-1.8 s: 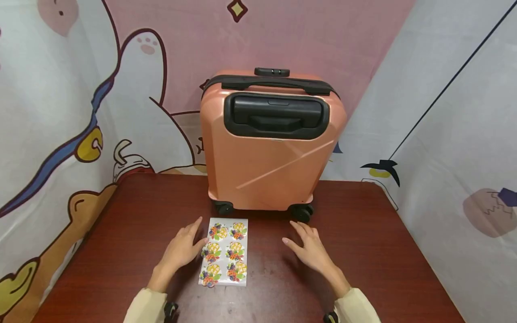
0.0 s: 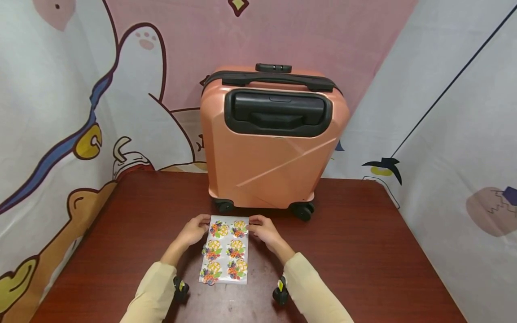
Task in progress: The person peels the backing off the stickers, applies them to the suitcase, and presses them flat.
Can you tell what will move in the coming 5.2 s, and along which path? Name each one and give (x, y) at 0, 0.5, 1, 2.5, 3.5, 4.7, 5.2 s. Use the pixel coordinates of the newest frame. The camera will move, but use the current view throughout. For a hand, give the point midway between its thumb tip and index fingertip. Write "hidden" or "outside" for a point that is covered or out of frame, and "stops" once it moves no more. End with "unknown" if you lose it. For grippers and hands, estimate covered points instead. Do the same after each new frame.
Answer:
white sticker sheet: (225, 249) (225, 251) (227, 254) (226, 257) (225, 258) stops
right hand: (253, 224) (253, 223) (255, 224) (257, 222) (236, 228) (235, 235) (234, 238)

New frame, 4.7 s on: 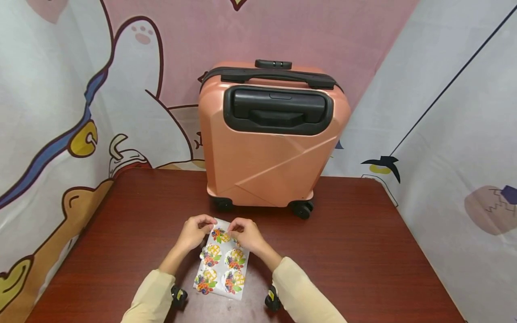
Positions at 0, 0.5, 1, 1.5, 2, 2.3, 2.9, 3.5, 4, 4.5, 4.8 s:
colorful fruit sticker: (221, 236) (220, 239) (223, 237) (234, 232) (234, 230) (235, 229) (236, 220) (236, 196) (236, 176) (235, 162) (235, 156)
left hand: (219, 225) (218, 226) (214, 226) (210, 227) (226, 227) (232, 226) (232, 221) (232, 196) (232, 174) (230, 160) (229, 156)
right hand: (233, 233) (233, 236) (237, 234) (246, 228) (249, 227) (249, 224) (250, 217) (251, 195) (251, 175) (250, 161) (250, 154)

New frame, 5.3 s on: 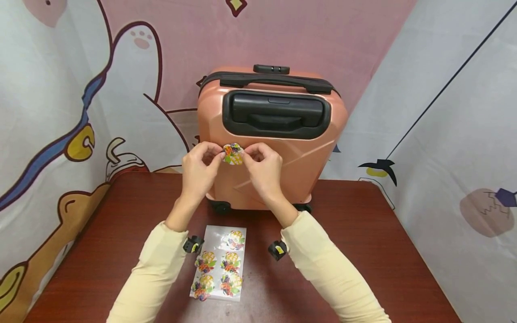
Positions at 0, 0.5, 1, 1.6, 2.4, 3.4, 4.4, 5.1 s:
left hand: (227, 151) (227, 147) (227, 144) (226, 145) (230, 155) (229, 152) (229, 157) (226, 173)
right hand: (249, 152) (249, 149) (250, 146) (250, 146) (247, 155) (240, 160) (247, 161) (249, 175)

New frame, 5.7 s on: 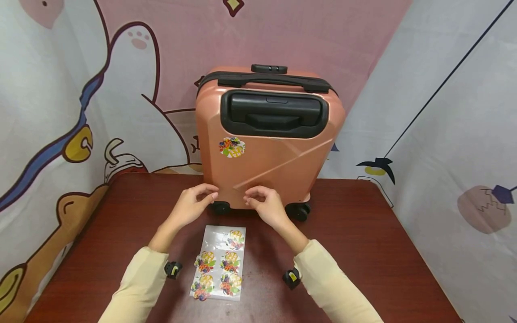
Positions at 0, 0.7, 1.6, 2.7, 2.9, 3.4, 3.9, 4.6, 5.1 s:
left hand: (223, 193) (217, 211) (210, 232) (210, 232) (209, 233) (212, 230) stops
right hand: (251, 198) (252, 219) (254, 235) (250, 235) (250, 235) (248, 233) (247, 233) (247, 235) (247, 237)

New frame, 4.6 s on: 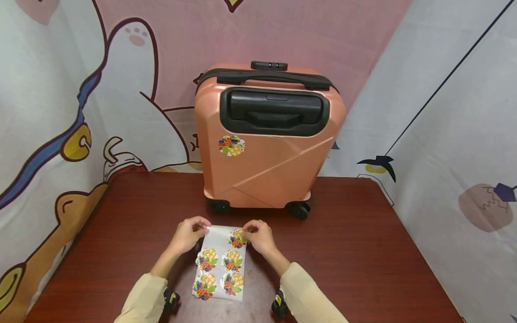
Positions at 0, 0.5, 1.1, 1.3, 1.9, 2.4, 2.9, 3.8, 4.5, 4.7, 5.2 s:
colorful fruit sticker: (238, 239) (237, 240) (237, 242) (237, 241) (234, 237) (234, 232) (234, 226) (232, 196) (230, 178) (229, 175) (229, 169)
left hand: (214, 229) (213, 228) (209, 228) (207, 228) (221, 229) (230, 234) (230, 226) (226, 197) (226, 177) (224, 173) (223, 167)
right hand: (247, 233) (247, 236) (249, 240) (249, 239) (248, 235) (248, 232) (248, 226) (246, 196) (245, 177) (245, 174) (244, 168)

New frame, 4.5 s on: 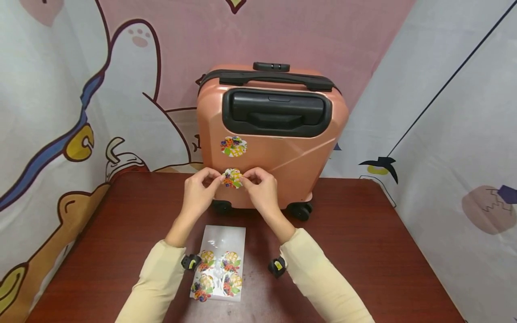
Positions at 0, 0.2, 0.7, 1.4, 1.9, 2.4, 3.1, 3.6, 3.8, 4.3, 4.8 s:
colorful fruit sticker: (232, 179) (231, 176) (231, 170) (232, 168) stops
left hand: (227, 178) (226, 174) (225, 168) stops
right hand: (247, 178) (247, 175) (246, 169) (246, 166) (247, 166) (248, 172) (240, 172) (235, 167) (237, 177) (235, 163) (240, 176)

